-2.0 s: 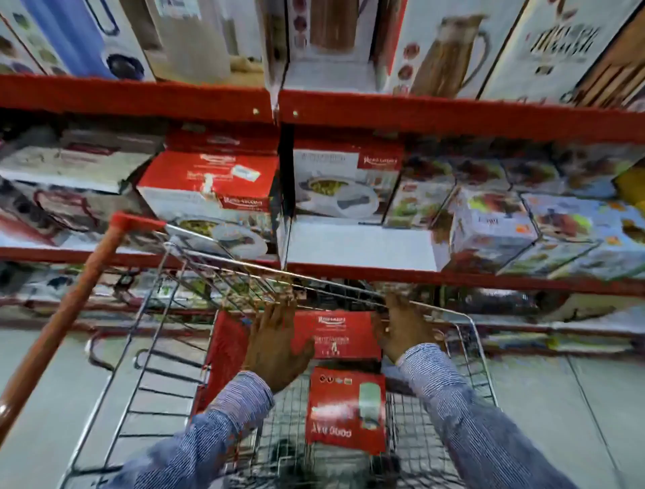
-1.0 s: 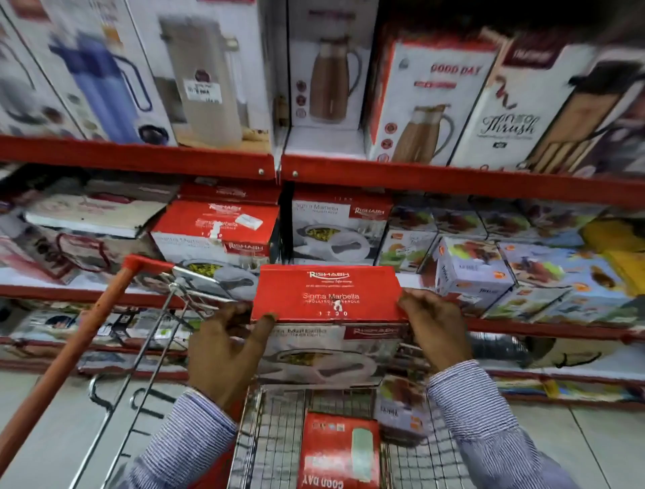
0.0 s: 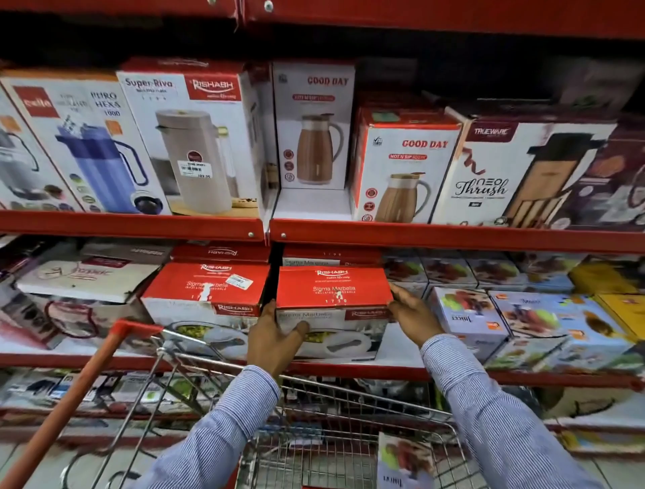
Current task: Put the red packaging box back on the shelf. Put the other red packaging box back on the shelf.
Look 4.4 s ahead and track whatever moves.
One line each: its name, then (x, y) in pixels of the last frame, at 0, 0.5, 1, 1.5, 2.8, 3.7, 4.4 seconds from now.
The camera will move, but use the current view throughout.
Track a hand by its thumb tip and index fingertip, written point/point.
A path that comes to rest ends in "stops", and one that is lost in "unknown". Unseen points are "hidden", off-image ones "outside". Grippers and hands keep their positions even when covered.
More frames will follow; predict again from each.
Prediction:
red Good Day flask box: outside outside outside (326, 417) (306, 122) (312, 141) (314, 144)
left hand: (308, 322)/(282, 299) (314, 438)/(291, 420) outside (279, 404)/(288, 399) (258, 121)/(249, 68) (291, 99)/(275, 56) (300, 119)/(276, 67)
right hand: (388, 301)/(378, 283) (400, 416)/(397, 406) outside (387, 378)/(377, 368) (352, 135)/(369, 67) (350, 86)/(353, 72) (344, 129)/(363, 75)

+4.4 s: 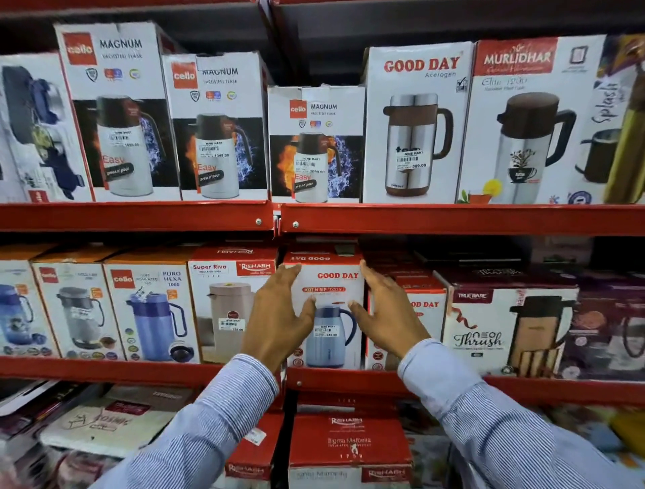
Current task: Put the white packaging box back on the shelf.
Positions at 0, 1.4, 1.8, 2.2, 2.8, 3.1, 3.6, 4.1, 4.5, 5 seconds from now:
white juicer box: hidden outside outside outside outside outside outside outside stops
left hand: (315, 298)/(299, 262) outside outside outside outside/(417, 482) outside/(419, 484) outside/(420, 476) outside outside outside
right hand: (350, 303)/(363, 262) outside outside outside outside outside/(487, 487) outside/(482, 476) outside/(474, 469) outside/(446, 443) outside/(446, 444)

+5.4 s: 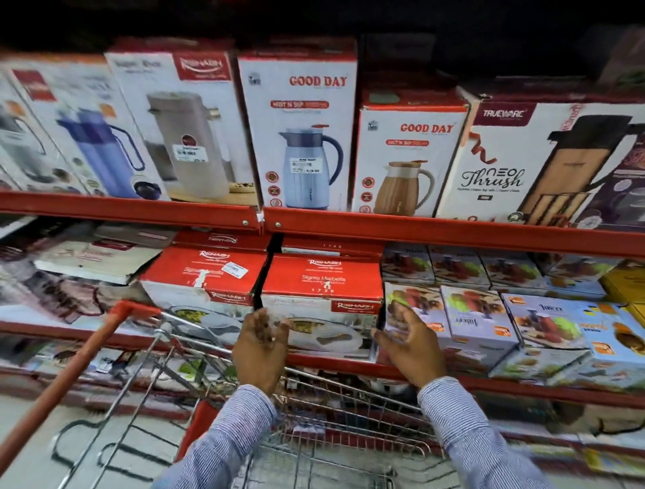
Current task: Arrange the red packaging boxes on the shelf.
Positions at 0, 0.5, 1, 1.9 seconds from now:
left hand: (285, 321)/(269, 314) (293, 333)/(268, 310) (263, 305)/(256, 290) (277, 209)/(262, 189)
right hand: (371, 331)/(391, 300) (364, 332)/(374, 308) (382, 307)/(395, 285) (319, 204)/(343, 185)

